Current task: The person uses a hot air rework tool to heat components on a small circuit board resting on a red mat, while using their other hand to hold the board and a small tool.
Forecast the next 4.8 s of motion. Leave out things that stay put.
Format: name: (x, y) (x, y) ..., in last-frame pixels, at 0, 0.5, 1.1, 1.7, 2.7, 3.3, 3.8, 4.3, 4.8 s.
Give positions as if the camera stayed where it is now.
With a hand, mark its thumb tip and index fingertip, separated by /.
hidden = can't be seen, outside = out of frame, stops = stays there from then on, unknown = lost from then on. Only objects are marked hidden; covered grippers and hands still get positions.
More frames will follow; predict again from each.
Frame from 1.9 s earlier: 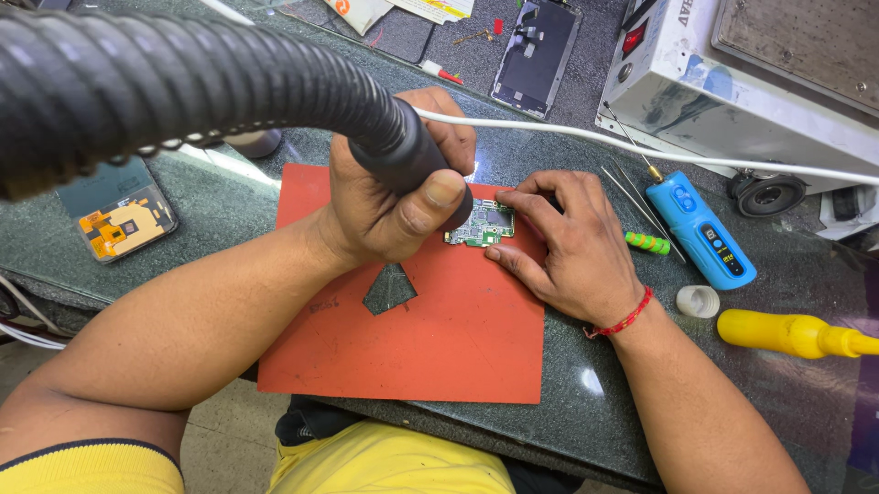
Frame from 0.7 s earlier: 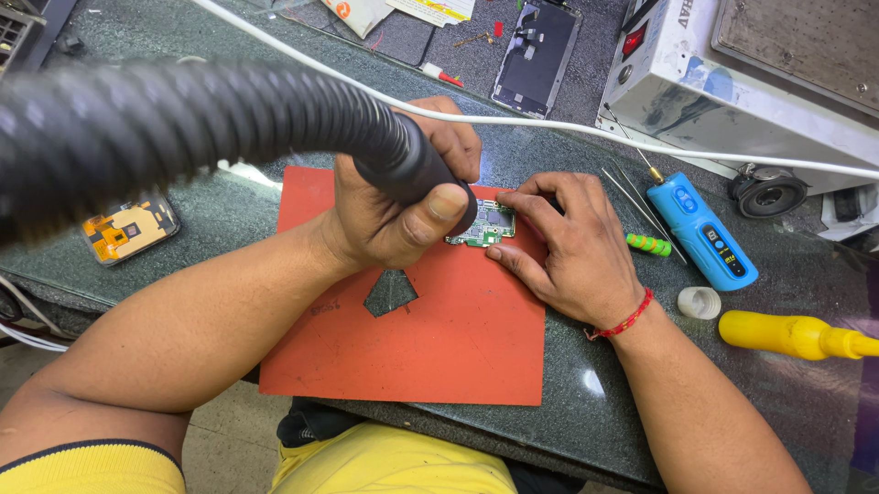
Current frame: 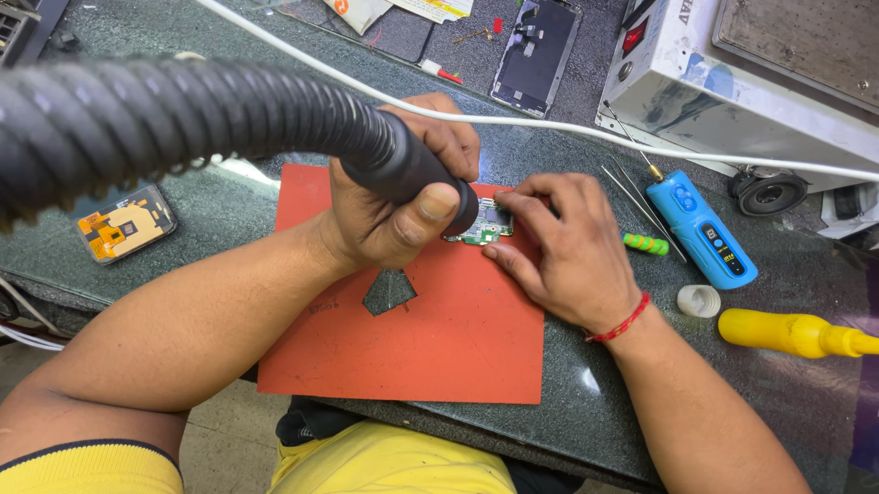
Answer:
black hot air gun with ribbed hose: (412, 172) (416, 178) (422, 180) (433, 191) (414, 187) (416, 186) (426, 199) (423, 191) (426, 202)
small green circuit board: (485, 224) (467, 242) (467, 245) (474, 245) (471, 243) (452, 257) (460, 261) stops
left hand: (457, 197)/(458, 175) (457, 201)/(461, 177) (463, 210)/(466, 185) (474, 229)/(473, 197) (454, 221)/(463, 187) (460, 218)/(462, 189) (470, 237)/(467, 205) (471, 230)/(465, 200) (472, 244)/(465, 208)
right hand: (489, 253)/(502, 197) (475, 270)/(488, 207) (477, 269)/(490, 210) (477, 267)/(494, 211) (491, 262)/(499, 216) (474, 274)/(484, 229) stops

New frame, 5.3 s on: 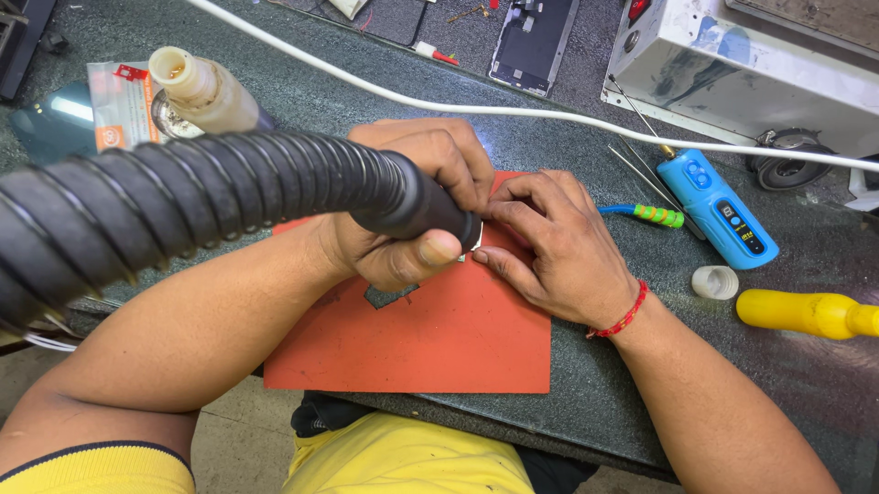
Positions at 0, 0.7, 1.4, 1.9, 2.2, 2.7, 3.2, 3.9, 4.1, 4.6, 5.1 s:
black hot air gun with ribbed hose: (420, 204) (416, 195) (413, 196) (419, 192) (424, 209) (422, 203) (424, 204) (422, 187) (415, 180) (428, 198) (421, 183)
left hand: (461, 255)/(465, 208) (466, 239)/(461, 198) (457, 235)/(456, 195) (467, 232)/(463, 192) (459, 253)/(467, 203) (464, 244)/(467, 198) (470, 245)/(469, 200) (469, 225)/(467, 189) (466, 219)/(466, 187) (473, 242)/(472, 202) (469, 224)/(462, 190)

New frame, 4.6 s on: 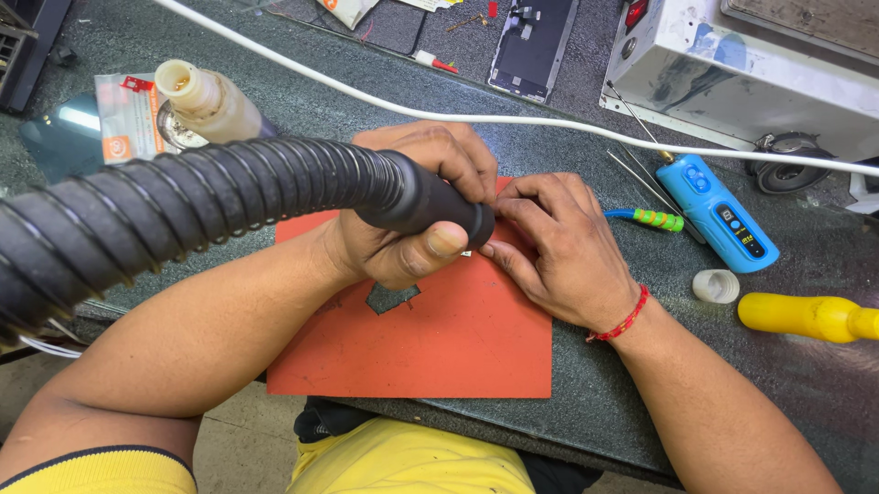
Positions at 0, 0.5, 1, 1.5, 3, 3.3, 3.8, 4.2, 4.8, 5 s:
black hot air gun with ribbed hose: (426, 202) (418, 187) (416, 187) (420, 194) (416, 188) (424, 206) (430, 203) (423, 183) (417, 172) (419, 171)
left hand: (468, 244)/(469, 205) (464, 226)/(460, 194) (464, 227)/(462, 194) (462, 233)/(466, 197) (457, 227)/(460, 192) (468, 249)/(468, 205) (472, 245)/(471, 206) (462, 220)/(472, 183) (450, 199)/(468, 171) (449, 197)/(465, 163)

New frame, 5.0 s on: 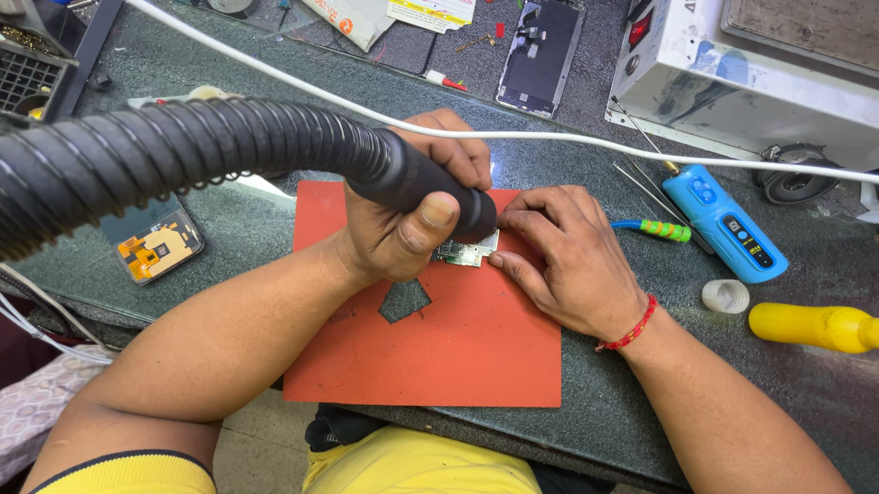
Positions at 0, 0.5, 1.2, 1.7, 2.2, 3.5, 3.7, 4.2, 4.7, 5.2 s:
black hot air gun with ribbed hose: (423, 185) (428, 194) (426, 187) (428, 187) (430, 197) (435, 184) (430, 197) (423, 184) (421, 191) (431, 205)
left hand: (450, 209)/(467, 177) (462, 223)/(472, 199) (461, 219)/(470, 179) (459, 217)/(471, 190) (467, 228)/(479, 199) (466, 215)/(477, 182) (465, 224)/(475, 193) (446, 206)/(462, 178) (445, 216)/(467, 192) (422, 220)/(456, 197)

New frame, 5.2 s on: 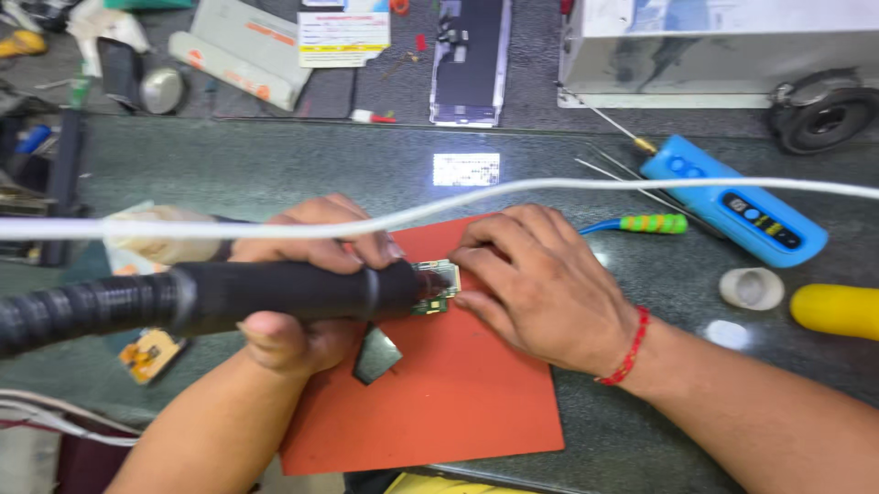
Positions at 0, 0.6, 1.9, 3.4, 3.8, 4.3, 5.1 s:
black hot air gun with ribbed hose: (299, 295) (283, 285) stops
small green circuit board: (435, 285) (439, 274) (440, 265) (448, 258) stops
left hand: (260, 337)/(352, 262) (259, 324)/(351, 250) (283, 329)/(357, 252) (273, 331)/(350, 245) (279, 343)/(355, 258) (290, 338)/(362, 254) (280, 336)/(357, 251)
right hand: (465, 304)/(459, 260) (457, 296)/(455, 250) (457, 290)/(456, 251) (470, 285)/(471, 238) stops

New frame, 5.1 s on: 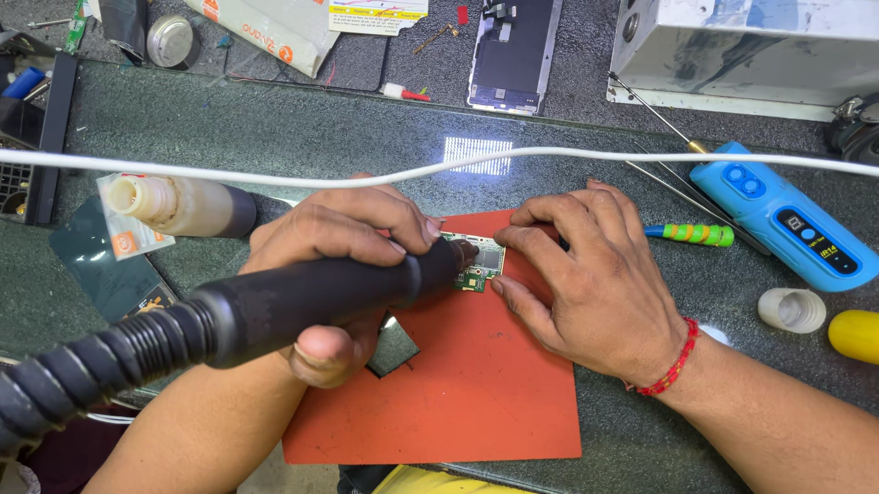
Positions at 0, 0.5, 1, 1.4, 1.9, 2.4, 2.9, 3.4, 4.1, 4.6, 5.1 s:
black hot air gun with ribbed hose: (327, 296) (334, 300) (336, 301) (338, 303) (334, 308) (347, 309) (342, 313) (342, 315) (342, 303) stops
left hand: (327, 347)/(396, 255) (335, 344)/(397, 256) (341, 347)/(399, 255) (350, 352)/(404, 259) (333, 354)/(399, 264) (350, 373)/(405, 267) (346, 378)/(404, 270) (343, 377)/(405, 272) (353, 361)/(403, 262) (338, 365)/(403, 264) (353, 364)/(402, 264)

